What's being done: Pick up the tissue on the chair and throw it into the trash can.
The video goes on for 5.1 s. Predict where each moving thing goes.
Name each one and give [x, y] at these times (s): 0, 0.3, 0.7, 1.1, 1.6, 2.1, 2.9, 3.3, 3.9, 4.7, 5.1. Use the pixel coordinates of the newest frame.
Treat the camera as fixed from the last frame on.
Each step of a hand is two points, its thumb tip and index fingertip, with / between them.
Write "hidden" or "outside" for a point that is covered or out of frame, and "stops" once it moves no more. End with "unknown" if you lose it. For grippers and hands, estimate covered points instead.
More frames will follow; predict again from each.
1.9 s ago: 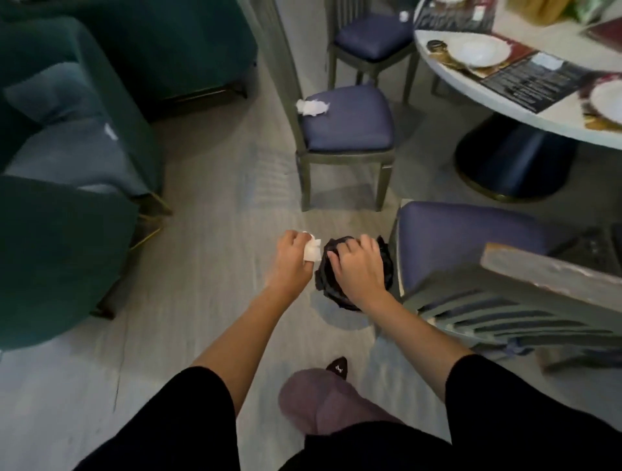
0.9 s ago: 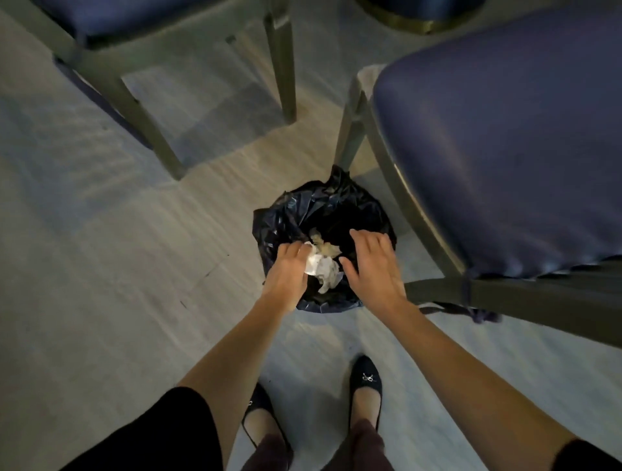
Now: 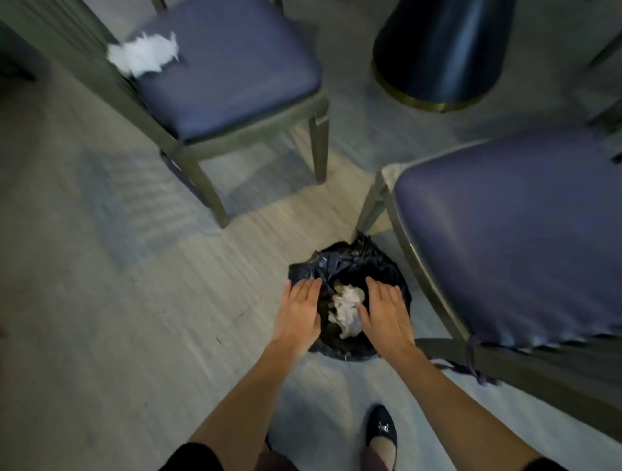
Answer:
large crumpled white tissue: [143, 54] [143, 54] [143, 54] [143, 54] [143, 54] [178, 59] [330, 249] [351, 304] [342, 297] [342, 297] hidden
left hand: [314, 307]/[317, 273] [240, 236]/[238, 196] [195, 122]/[182, 89] [210, 86]/[196, 81] [211, 109]/[205, 95] [218, 96]/[205, 97] [293, 236]/[311, 211] [298, 306]/[312, 297] [300, 298]/[316, 283] outside outside
right hand: [360, 314]/[372, 287] [294, 233]/[307, 212] [208, 102]/[222, 78] [188, 48]/[181, 27] [137, 63]/[117, 47] [197, 63]/[191, 69] [338, 271]/[330, 264] [347, 317]/[350, 311] [334, 321]/[343, 308] outside outside

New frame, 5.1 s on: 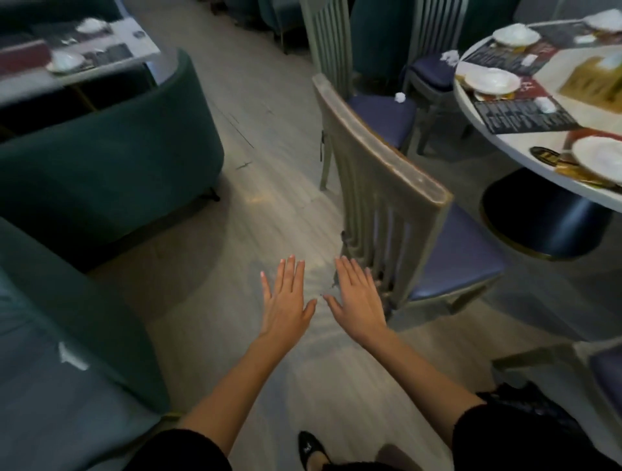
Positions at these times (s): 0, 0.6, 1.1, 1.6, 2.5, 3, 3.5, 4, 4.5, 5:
small white tissue ball: [399, 97] [399, 97] [399, 97] [399, 97] [399, 97] [399, 97] [394, 102] [415, 81] [366, 104] [281, 181]
left hand: [313, 296]/[298, 259] [270, 159]/[263, 134] [278, 104]/[280, 81] [326, 81]/[333, 64] [382, 100]/[386, 84] [380, 117]/[381, 101] [380, 114]/[382, 99] [395, 85]/[403, 68] [358, 105]/[380, 88] [285, 171]/[310, 166]
right hand: [327, 297]/[339, 259] [275, 161]/[285, 138] [292, 101]/[306, 84] [337, 80]/[355, 67] [390, 85]/[402, 76] [392, 105]/[395, 97] [394, 105]/[393, 102] [409, 85]/[410, 83] [361, 104]/[367, 103] [281, 180]/[289, 183]

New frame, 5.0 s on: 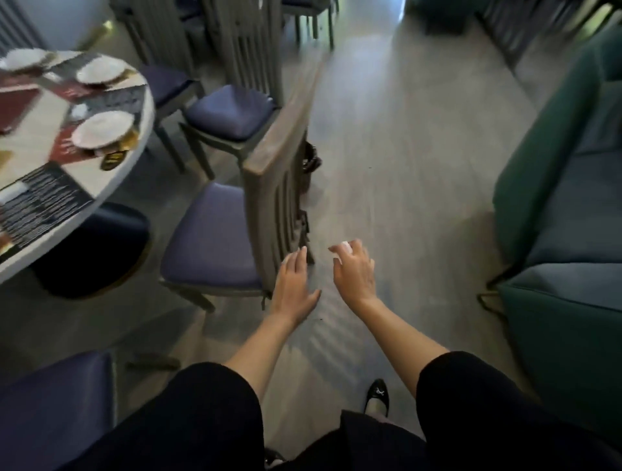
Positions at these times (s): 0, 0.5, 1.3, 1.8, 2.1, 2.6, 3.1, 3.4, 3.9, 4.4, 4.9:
small white tissue ball: [344, 249] [389, 162] [334, 102] [314, 81] [302, 117] [300, 155] [301, 142] hidden hidden hidden hidden
left hand: [321, 285]/[299, 244] [372, 198]/[353, 165] [346, 100]/[328, 82] [314, 116]/[298, 107] [305, 144]/[292, 139] [309, 168]/[305, 172] [309, 157]/[301, 154] [313, 129]/[299, 127] [365, 169]/[345, 173] [375, 255]/[361, 273] [268, 434]/outside
right hand: [340, 258]/[334, 251] [388, 177]/[382, 162] [364, 64]/[358, 62] [316, 81]/[313, 80] [304, 118]/[300, 116] [307, 156]/[300, 155] [314, 142]/[303, 136] [315, 120]/[306, 108] [355, 152]/[334, 150] [370, 243]/[338, 243] [260, 419]/[204, 431]

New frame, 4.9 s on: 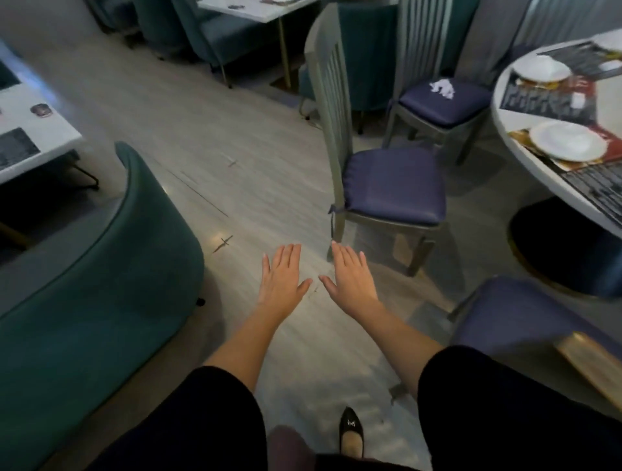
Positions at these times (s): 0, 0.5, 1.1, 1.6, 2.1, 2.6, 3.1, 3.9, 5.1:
ragged white tissue: [441, 87] [441, 87] [441, 87] [441, 87] [441, 87] [441, 87] [441, 87] [441, 94] [397, 63]
tiny white tissue scrap: [450, 96] [450, 96] [450, 96] [450, 96] [450, 96] [450, 96] [450, 96] [445, 103] [390, 65]
left hand: [310, 274]/[295, 240] [263, 170]/[257, 144] [280, 92]/[281, 71] [321, 55]/[328, 37] [366, 36]/[378, 20] [410, 37]/[426, 24] [428, 67]/[448, 60] [438, 89]/[442, 93] [396, 63]/[393, 64]
right hand: [321, 274]/[336, 241] [272, 168]/[287, 149] [287, 90]/[304, 79] [326, 57]/[344, 48] [371, 43]/[388, 36] [419, 44]/[437, 37] [438, 76]/[452, 71] [439, 106]/[441, 104] [392, 66]/[392, 61]

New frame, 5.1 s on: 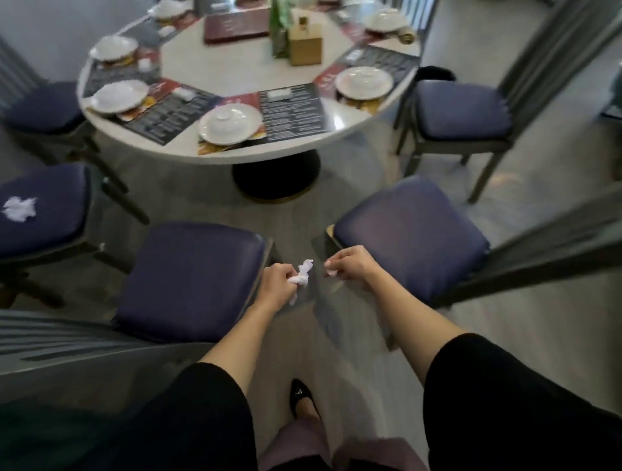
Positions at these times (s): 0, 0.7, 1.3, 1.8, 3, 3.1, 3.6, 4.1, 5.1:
ragged white tissue: [301, 275] outside outside outside outside outside outside outside [446, 64]
tiny white tissue scrap: [331, 272] outside outside outside outside outside outside outside [443, 79]
left hand: [295, 282]/[298, 287] [607, 393]/[597, 388] outside outside outside outside [555, 1]/[553, 1] outside [442, 75]/[441, 74]
right hand: [328, 270]/[326, 270] outside outside outside outside outside outside outside [451, 81]/[448, 81]

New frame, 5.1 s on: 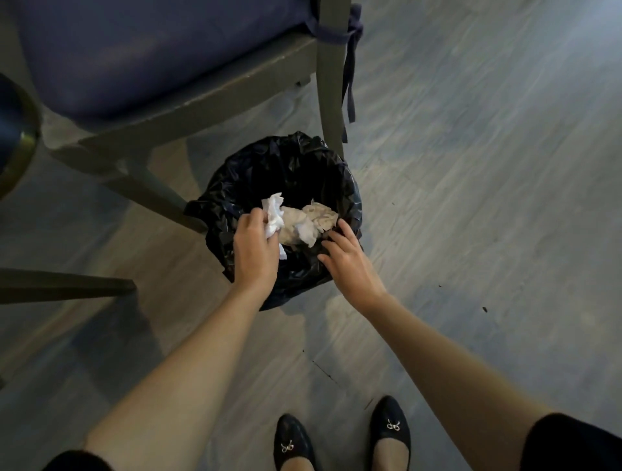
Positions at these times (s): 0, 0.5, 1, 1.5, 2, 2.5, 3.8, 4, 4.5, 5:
ragged white tissue: [273, 216] [294, 198] [294, 198] hidden hidden hidden hidden hidden hidden hidden
left hand: [272, 228]/[267, 225] [292, 244]/[287, 206] [468, 62]/outside unknown
right hand: [323, 258]/[327, 248] [318, 256]/[319, 244] [482, 89]/outside unknown

